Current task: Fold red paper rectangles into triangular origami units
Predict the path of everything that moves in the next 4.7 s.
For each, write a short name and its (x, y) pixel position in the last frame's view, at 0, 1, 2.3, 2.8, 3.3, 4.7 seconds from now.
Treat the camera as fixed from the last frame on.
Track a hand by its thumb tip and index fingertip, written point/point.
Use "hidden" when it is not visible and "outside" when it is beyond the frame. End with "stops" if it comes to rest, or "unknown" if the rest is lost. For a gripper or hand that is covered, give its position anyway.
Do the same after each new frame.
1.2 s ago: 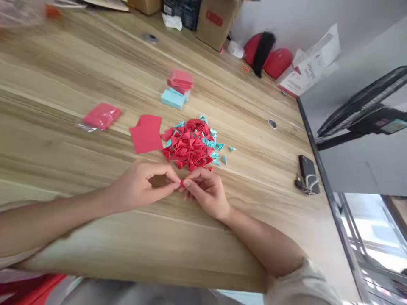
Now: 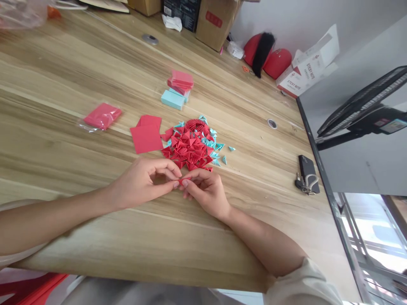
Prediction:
left hand: (179, 184)/(179, 181) (181, 184)/(181, 181) (179, 182)/(168, 182) (180, 184)/(173, 183) (178, 179)/(169, 184) (175, 182)/(171, 193)
right hand: (180, 182)/(182, 184) (185, 178)/(186, 186) (177, 190)/(181, 186) (181, 184)/(185, 181) (183, 185)/(183, 184) (181, 189)/(181, 191)

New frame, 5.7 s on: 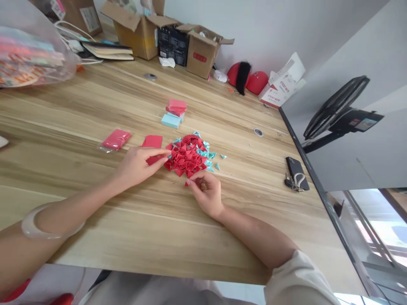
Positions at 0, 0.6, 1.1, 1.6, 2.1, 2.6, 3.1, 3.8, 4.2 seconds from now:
red paper rectangle: (153, 158) (155, 153) (151, 150) (180, 178) (180, 179) (181, 177) (184, 177) (183, 179) (182, 181)
left hand: (169, 159)/(171, 155) (155, 160)/(153, 154) (148, 152)/(149, 152) (177, 177)/(171, 172) (181, 183)/(175, 185) (180, 179)/(178, 187) unknown
right hand: (188, 182)/(190, 184) (187, 182)/(189, 184) (187, 183)/(189, 184) (185, 185)/(188, 175) (183, 184)/(185, 181) (180, 186)/(180, 185) (180, 185)/(182, 185) (186, 176)/(184, 189) (185, 178)/(182, 192)

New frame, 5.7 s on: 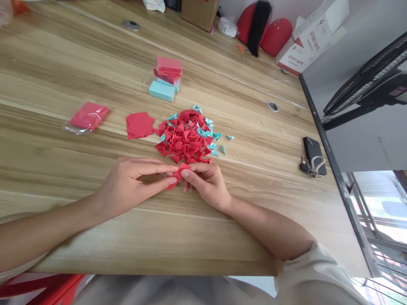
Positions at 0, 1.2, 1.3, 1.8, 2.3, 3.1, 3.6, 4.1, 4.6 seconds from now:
right hand: (181, 172)/(180, 185) (182, 170)/(181, 176) (182, 169)/(181, 176) (182, 170)/(180, 175) (181, 170)/(178, 175) (180, 170)/(179, 173) (181, 170)/(185, 176) stops

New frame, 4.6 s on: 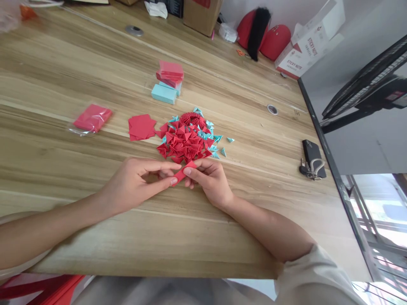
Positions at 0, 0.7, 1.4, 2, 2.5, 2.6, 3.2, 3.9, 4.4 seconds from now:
red paper rectangle: (182, 174) (181, 171) (182, 172) (186, 176) (170, 170) (169, 175) (181, 172) (177, 181) (173, 185)
left hand: (177, 179)/(184, 171) (175, 176)/(185, 171) (175, 175)/(183, 175) (175, 179)/(183, 178) (174, 177)/(176, 161) (174, 175)/(176, 165) (173, 171)/(172, 171) (171, 174)/(174, 178) (176, 179)/(173, 185)
right hand: (184, 170)/(185, 175) (188, 165)/(186, 173) (178, 177)/(181, 179) (170, 191)/(173, 189) (177, 182)/(183, 186) (176, 184)/(182, 187) (188, 167)/(191, 173) (179, 182)/(178, 187) (171, 191)/(176, 182)

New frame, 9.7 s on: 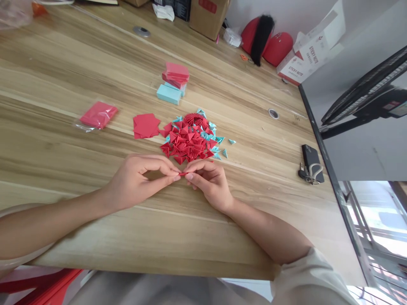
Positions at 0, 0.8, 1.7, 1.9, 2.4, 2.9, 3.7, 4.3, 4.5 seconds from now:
left hand: (178, 176)/(178, 183) (178, 175)/(178, 181) (179, 177)/(177, 184) (178, 175)/(177, 181) (178, 175)/(178, 177) (179, 181)/(177, 184) (178, 178)/(176, 182) (182, 186)/(180, 183) (183, 181)/(181, 177)
right hand: (185, 176)/(188, 176) (185, 176)/(187, 174) (187, 178)/(190, 180) (185, 178)/(188, 177) (185, 177)/(187, 176) (186, 176)/(187, 179) (184, 177)/(186, 179) (182, 180)/(187, 177) (180, 183)/(184, 171)

